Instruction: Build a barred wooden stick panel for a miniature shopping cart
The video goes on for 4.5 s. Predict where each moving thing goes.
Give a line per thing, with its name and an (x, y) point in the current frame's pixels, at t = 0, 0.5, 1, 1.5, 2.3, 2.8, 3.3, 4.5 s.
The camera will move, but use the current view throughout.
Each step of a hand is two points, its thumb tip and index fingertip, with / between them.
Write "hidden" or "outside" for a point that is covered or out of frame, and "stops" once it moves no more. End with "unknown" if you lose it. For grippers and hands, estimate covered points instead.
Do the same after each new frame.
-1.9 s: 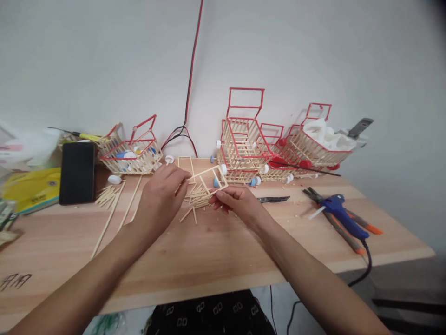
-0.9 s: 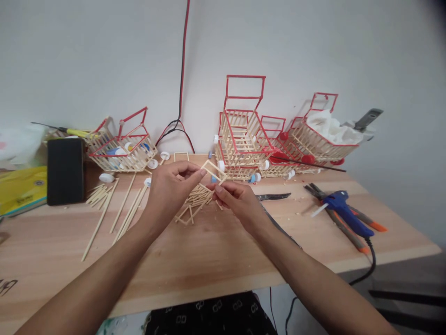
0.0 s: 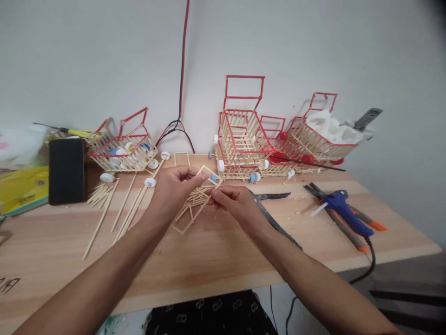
rectangular wooden stick frame: (197, 199) (196, 198) (194, 205) (193, 205) (192, 205) (194, 194) (193, 197) (178, 199)
left hand: (211, 176)/(207, 180) (206, 176)/(206, 185) (201, 180)/(200, 188) (198, 181)/(196, 191) (196, 176)/(199, 187) (190, 181)/(192, 185) (193, 182)/(191, 190) (182, 181)/(183, 185)
right hand: (211, 190)/(208, 204) (213, 187)/(208, 194) (211, 191)/(207, 198) (211, 188)/(206, 199) (212, 187)/(207, 196) (210, 190)/(205, 194) (203, 196)/(202, 206) (225, 183)/(221, 183)

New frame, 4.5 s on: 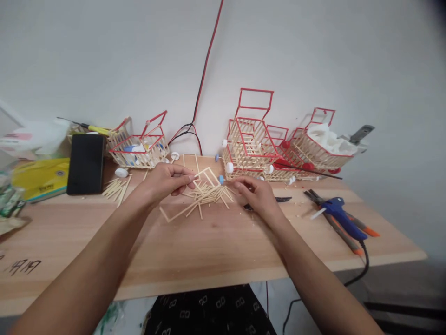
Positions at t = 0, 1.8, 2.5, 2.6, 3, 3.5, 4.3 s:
blue hot glue gun: (338, 212) hidden (380, 197) (390, 186) (283, 189) (268, 188) (268, 189)
short wooden stick: (229, 181) (205, 176) (210, 179) (212, 180) (216, 182) stops
left hand: (198, 177)/(198, 181) (212, 182)/(206, 178) (217, 185)/(210, 182) (218, 186)/(213, 186) stops

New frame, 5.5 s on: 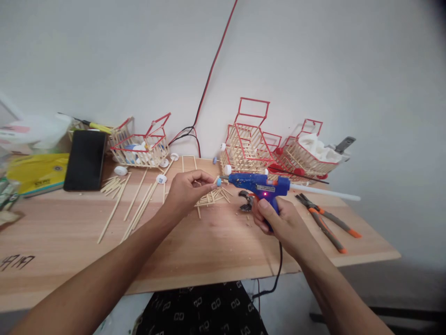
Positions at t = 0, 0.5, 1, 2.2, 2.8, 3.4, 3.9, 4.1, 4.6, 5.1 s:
blue hot glue gun: (263, 186) (262, 187) (263, 189) (270, 207) (250, 203) (250, 202) (255, 201) (257, 201) (262, 200) (327, 210)
short wooden stick: (215, 182) (214, 183) (214, 182) (207, 174) (205, 172) (204, 171) (204, 171) (204, 171) (207, 176) (210, 178)
left hand: (219, 186)/(215, 186) (218, 187)/(215, 186) (218, 186)/(214, 185) (208, 177)/(208, 179) (207, 173)/(208, 176) (206, 173)/(206, 177) (206, 173)/(206, 177) (205, 173)/(205, 178) (212, 176)/(207, 182) (215, 182)/(209, 183)
right hand: (257, 200)/(263, 220) (256, 200)/(262, 220) (254, 203)/(263, 222) (261, 216)/(251, 221) (239, 212)/(239, 224) (239, 211)/(241, 227) unknown

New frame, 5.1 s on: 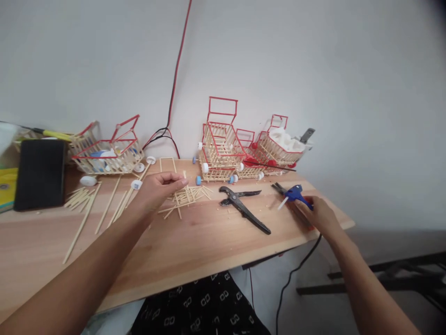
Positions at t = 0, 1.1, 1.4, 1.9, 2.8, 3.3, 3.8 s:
rectangular wooden stick frame: (170, 199) (170, 199) (170, 199) (170, 199) (169, 203) (173, 193) (177, 191)
short wooden stick: (185, 178) (190, 182) (190, 183) stops
left hand: (190, 181)/(185, 184) (196, 188)/(189, 191) (195, 189)/(187, 192) (197, 196)/(187, 203) (169, 195)/(174, 198) (179, 184)/(184, 186) (183, 182)/(182, 189)
right hand: (296, 201)/(299, 201) (193, 187)/(197, 188) (188, 187)/(192, 188) (192, 189)/(195, 192) (192, 193)/(194, 195) (196, 189)/(196, 189) (198, 186)/(197, 189)

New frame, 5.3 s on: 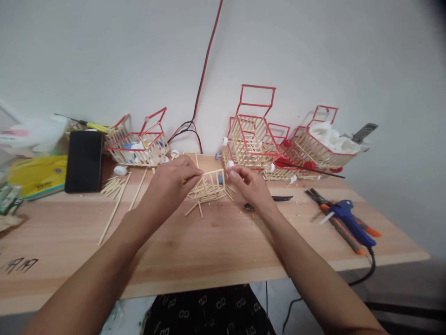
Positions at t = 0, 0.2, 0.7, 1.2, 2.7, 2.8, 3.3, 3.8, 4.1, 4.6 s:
rectangular wooden stick frame: (199, 186) (200, 189) (199, 191) (202, 195) (198, 192) (197, 190) (196, 191) (195, 190) (196, 190) (206, 168)
short wooden stick: (217, 181) (219, 185) (219, 188) (222, 193) (218, 189) (216, 187) (215, 188) (215, 187) (216, 188) (224, 173)
left hand: (200, 174)/(204, 177) (202, 178)/(207, 180) (204, 179)/(208, 182) (207, 183)/(212, 188) (202, 181)/(207, 183) (200, 179)/(205, 180) (199, 178)/(204, 182) (198, 179)/(204, 183) (200, 178)/(205, 182) (204, 169)/(206, 174)
right hand: (230, 173)/(227, 174) (226, 177)/(222, 183) (218, 190)/(214, 192) (215, 197)/(214, 198) (222, 184)/(220, 190) (224, 182)/(222, 191) (214, 192)/(219, 203) (214, 192)/(219, 206) (215, 188)/(213, 196) (228, 174)/(225, 180)

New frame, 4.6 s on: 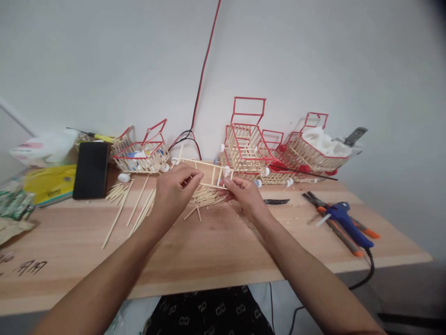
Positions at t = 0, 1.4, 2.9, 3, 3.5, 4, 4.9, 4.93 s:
rectangular wooden stick frame: (203, 174) (209, 175) (207, 174) (206, 173) (209, 173) (198, 180) (197, 184) (197, 184)
short wooden stick: (220, 178) (230, 181) (228, 180) (227, 179) (229, 176) (219, 182) stops
left hand: (200, 175)/(202, 180) (216, 186)/(211, 186) (213, 185)/(209, 185) (212, 184)/(207, 184) (208, 180)/(205, 188) (209, 186)/(204, 193) (206, 188)/(201, 197) (206, 188)/(201, 197)
right hand: (223, 179)/(221, 185) (222, 182)/(219, 187) (227, 175)/(224, 180) (227, 175)/(224, 181) (227, 176)/(227, 183) (217, 183)/(217, 189) (215, 186)/(216, 191) (215, 186)/(216, 191)

